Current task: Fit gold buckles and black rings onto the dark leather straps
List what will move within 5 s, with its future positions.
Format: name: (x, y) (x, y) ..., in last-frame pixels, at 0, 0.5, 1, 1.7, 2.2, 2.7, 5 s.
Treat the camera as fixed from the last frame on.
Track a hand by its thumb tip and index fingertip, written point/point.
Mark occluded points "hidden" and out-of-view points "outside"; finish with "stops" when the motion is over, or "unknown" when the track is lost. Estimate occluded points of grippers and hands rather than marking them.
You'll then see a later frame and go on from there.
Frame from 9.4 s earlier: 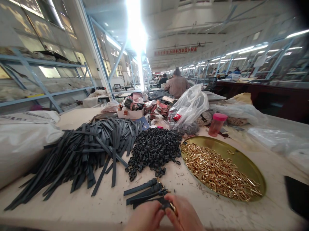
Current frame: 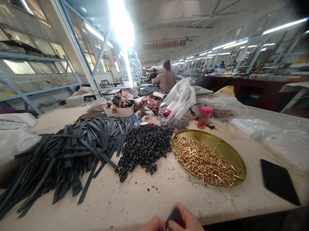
dark leather strap: hidden hidden (157, 187) (162, 213) (160, 213) (159, 226) (151, 198)
small black ring: hidden (166, 153) (164, 185) (166, 208) (164, 211) hidden hidden

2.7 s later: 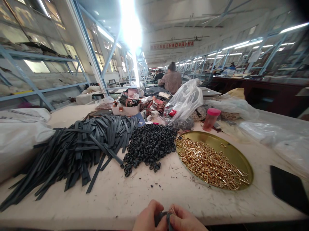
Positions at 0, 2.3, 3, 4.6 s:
dark leather strap: (162, 218) (155, 192) (150, 194) (150, 194)
dark leather strap: (108, 150) (108, 150) (111, 155) (168, 192)
small black ring: hidden hidden (158, 163) (173, 182)
left hand: (165, 218)/(162, 217) (153, 184)/(156, 176) (115, 160)/(121, 156) (170, 194)/(172, 201)
right hand: (173, 216)/(173, 218) (159, 181)/(154, 184) (164, 166)/(158, 163) (175, 177)/(176, 187)

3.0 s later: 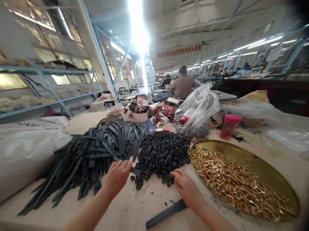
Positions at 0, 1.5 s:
dark leather strap: (123, 165) (188, 216)
small black ring: (172, 176) (194, 203)
left hand: (128, 170)/(133, 166) (191, 219)/(193, 227)
right hand: (179, 181)/(172, 176) (195, 198)/(197, 211)

